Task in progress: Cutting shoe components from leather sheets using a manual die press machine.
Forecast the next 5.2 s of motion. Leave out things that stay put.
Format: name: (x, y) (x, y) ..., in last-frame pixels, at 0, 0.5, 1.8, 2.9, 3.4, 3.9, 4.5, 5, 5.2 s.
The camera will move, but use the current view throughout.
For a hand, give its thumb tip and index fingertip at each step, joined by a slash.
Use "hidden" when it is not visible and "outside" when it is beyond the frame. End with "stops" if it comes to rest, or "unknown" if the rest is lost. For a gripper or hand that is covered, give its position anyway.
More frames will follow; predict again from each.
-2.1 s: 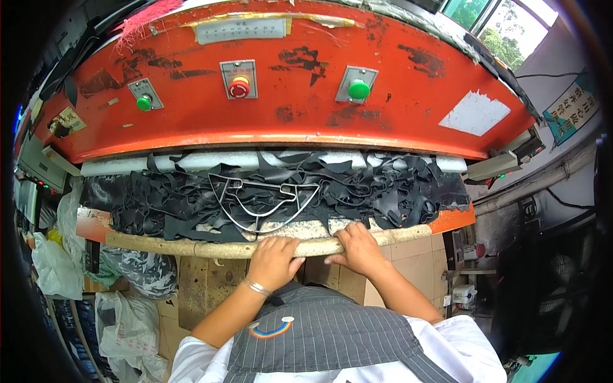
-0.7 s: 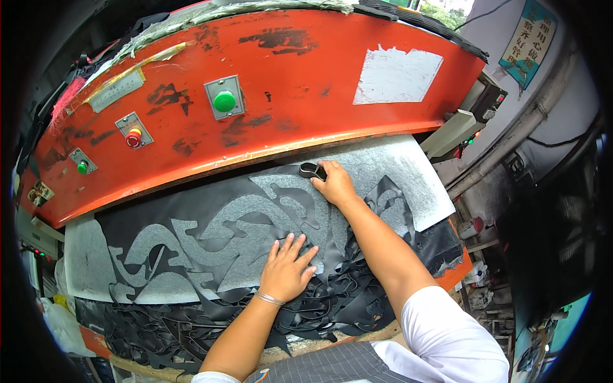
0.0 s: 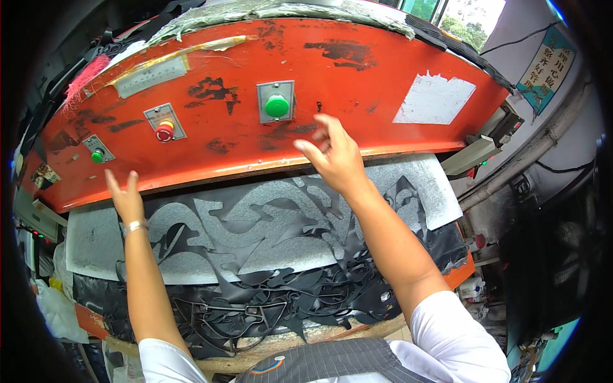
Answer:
small metal cutting die: hidden hidden hidden (331, 331) outside (343, 333) (332, 337) stops
black leather sheet: (244, 206) (244, 206) (244, 206) (244, 206) (244, 206) (244, 206) (198, 215) (206, 211) (215, 213)
left hand: (129, 171)/(107, 168) (201, 328)/(199, 330) (321, 365)/(314, 370) (324, 372)/(303, 361) outside outside (137, 332)/(136, 329) (155, 281)/(146, 281) (161, 305)/(155, 306)
right hand: (299, 146)/(319, 119) (331, 190)/(339, 181) (380, 172)/(394, 160) (332, 372)/(322, 356) outside (342, 359)/(343, 346) (288, 212)/(300, 194) (304, 198)/(296, 184) (326, 211)/(318, 198)

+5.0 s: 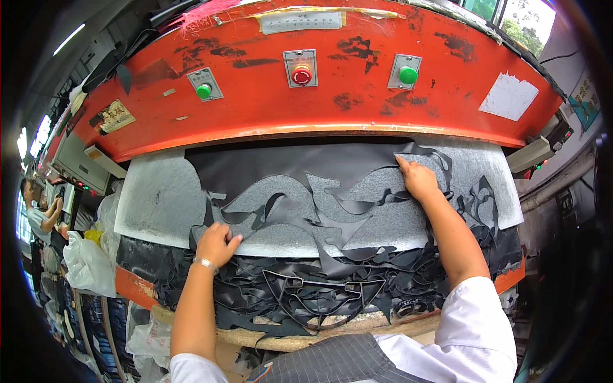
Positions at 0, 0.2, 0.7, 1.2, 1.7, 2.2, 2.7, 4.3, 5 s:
large curved metal cutting die: (324, 298) (324, 298) (324, 298) (324, 298) (324, 298) (324, 298) (324, 298) (201, 322) (210, 310)
black leather sheet: (302, 172) (311, 176) (316, 188) (314, 186) (314, 185) (318, 189) (320, 183) stops
left hand: (237, 240)/(224, 239) (238, 267)/(230, 268) (224, 291)/(221, 291) (198, 164)/(198, 171) (201, 175)/(198, 183) (295, 319)/(298, 285) (304, 323)/(317, 298) (163, 369)/(167, 320) (169, 350)/(177, 308)
right hand: (406, 171)/(398, 158) (423, 186)/(416, 173) (448, 229)/(454, 217) (283, 200)/(289, 178) (362, 160)/(374, 147) (442, 207)/(456, 197) (312, 24)/(324, 1) outside (556, 102)/(551, 80)

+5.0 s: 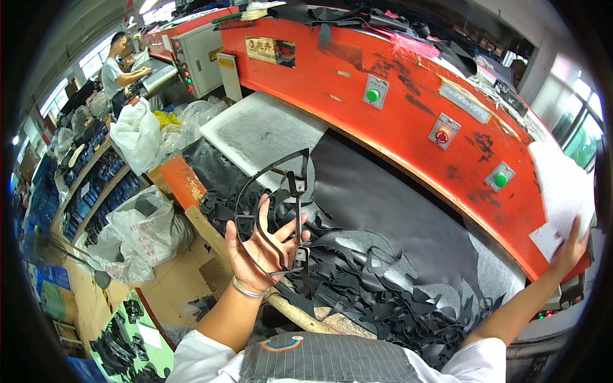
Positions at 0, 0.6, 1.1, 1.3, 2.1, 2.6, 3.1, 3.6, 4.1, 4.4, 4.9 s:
large curved metal cutting die: (280, 220) (332, 261) (295, 214) (336, 219) (360, 206) (339, 166) (340, 175) (343, 177) (333, 172) stops
flat white slab: (563, 190) (396, 204) (356, 271) (516, 175) hidden hidden hidden hidden hidden hidden hidden
sliding press table with white cutting board and wooden handle: (345, 244) (345, 244) (345, 244) (345, 244) (345, 244) (345, 244) (345, 244) (345, 244) (345, 244) (345, 244) (322, 244)
left hand: (227, 220)/(267, 195) (282, 251)/(335, 227) (249, 221)/(291, 200) (316, 265)/(335, 222) (338, 229)/(369, 210) (297, 196)/(305, 185) (308, 180)/(311, 172) (309, 181)/(310, 174) (320, 136)/(318, 136) (307, 153)/(293, 157) (263, 277)/(264, 273)
right hand: (572, 220)/(575, 206) (430, 218)/(417, 217) (396, 262)/(391, 263) (524, 212)/(517, 205) (359, 245)/(372, 191) (343, 200)/(353, 163) (342, 211)/(358, 199) (346, 209)/(360, 204) (483, 219)/(501, 222) (475, 242)/(498, 243) (290, 311)/(298, 296)

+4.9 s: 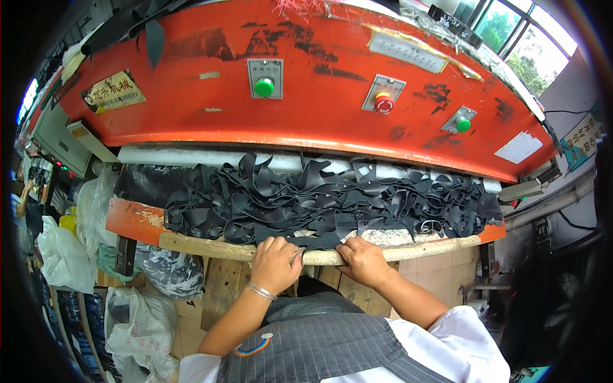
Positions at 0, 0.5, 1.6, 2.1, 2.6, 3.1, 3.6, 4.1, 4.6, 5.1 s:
large curved metal cutting die: (301, 116) (297, 119) (334, 104) (341, 103) (343, 111) (335, 110) (327, 109) (318, 108) (367, 93) (411, 129)
sliding press table with white cutting board and wooden handle: (306, 201) (317, 203) (317, 203) (317, 203) (317, 203) (317, 203) (312, 197) (325, 208) stops
left hand: (298, 256)/(296, 251) (291, 167)/(288, 160) (288, 124)/(287, 119) (288, 120)/(287, 115) (290, 114)/(287, 106) (307, 148)/(296, 155) (315, 248)/(310, 244) (308, 170)/(307, 165) (316, 148)/(311, 130) (381, 141)/(376, 129)
right hand: (342, 269)/(339, 249) (280, 128)/(274, 128) (362, 124)/(368, 113) (365, 137)/(371, 118) (390, 118)/(401, 101) (423, 132)/(435, 118) (332, 264)/(333, 246) (339, 119)/(332, 115) (352, 83)/(342, 71) (421, 130)/(437, 121)

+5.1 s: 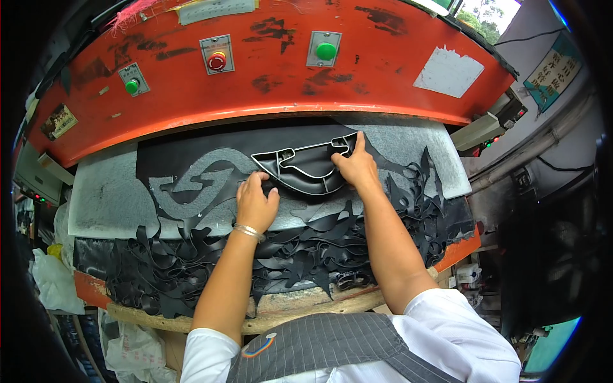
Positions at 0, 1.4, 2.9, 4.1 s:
large curved metal cutting die: (308, 168) (307, 187) (307, 163) (395, 197)
left hand: (269, 191)/(261, 176) (122, 158)/(133, 159) (293, 213)/(288, 192) (297, 217)/(288, 192)
right hand: (334, 156)/(365, 134) (351, 139)/(374, 119) (300, 191)/(290, 152) (374, 177)/(372, 174)

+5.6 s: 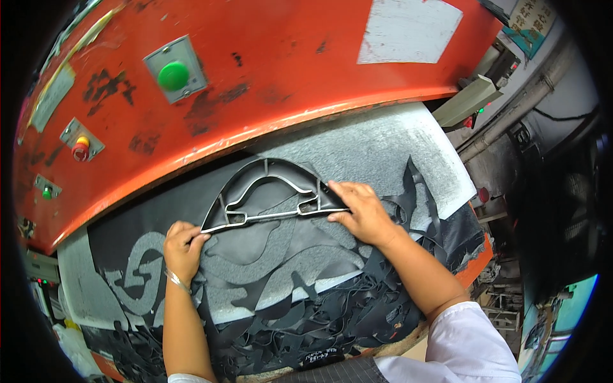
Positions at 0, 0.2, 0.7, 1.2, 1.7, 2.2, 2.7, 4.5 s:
sliding press table with white cutting board and wooden handle: (278, 278) (278, 278) (278, 278) (278, 278) (278, 278) (278, 278) (278, 278) (265, 307)
left hand: (206, 238)/(202, 233) (202, 236)/(198, 232) (209, 235)/(205, 229) (208, 235)/(203, 227) (202, 232)/(200, 226) (203, 235)/(198, 230) (210, 236)/(205, 231) outside
right hand: (331, 220)/(331, 183) (331, 214)/(335, 183) (339, 215)/(341, 181) (338, 213)/(339, 183) (348, 199)/(347, 172) (350, 204)/(349, 174) (339, 214)/(340, 186) outside

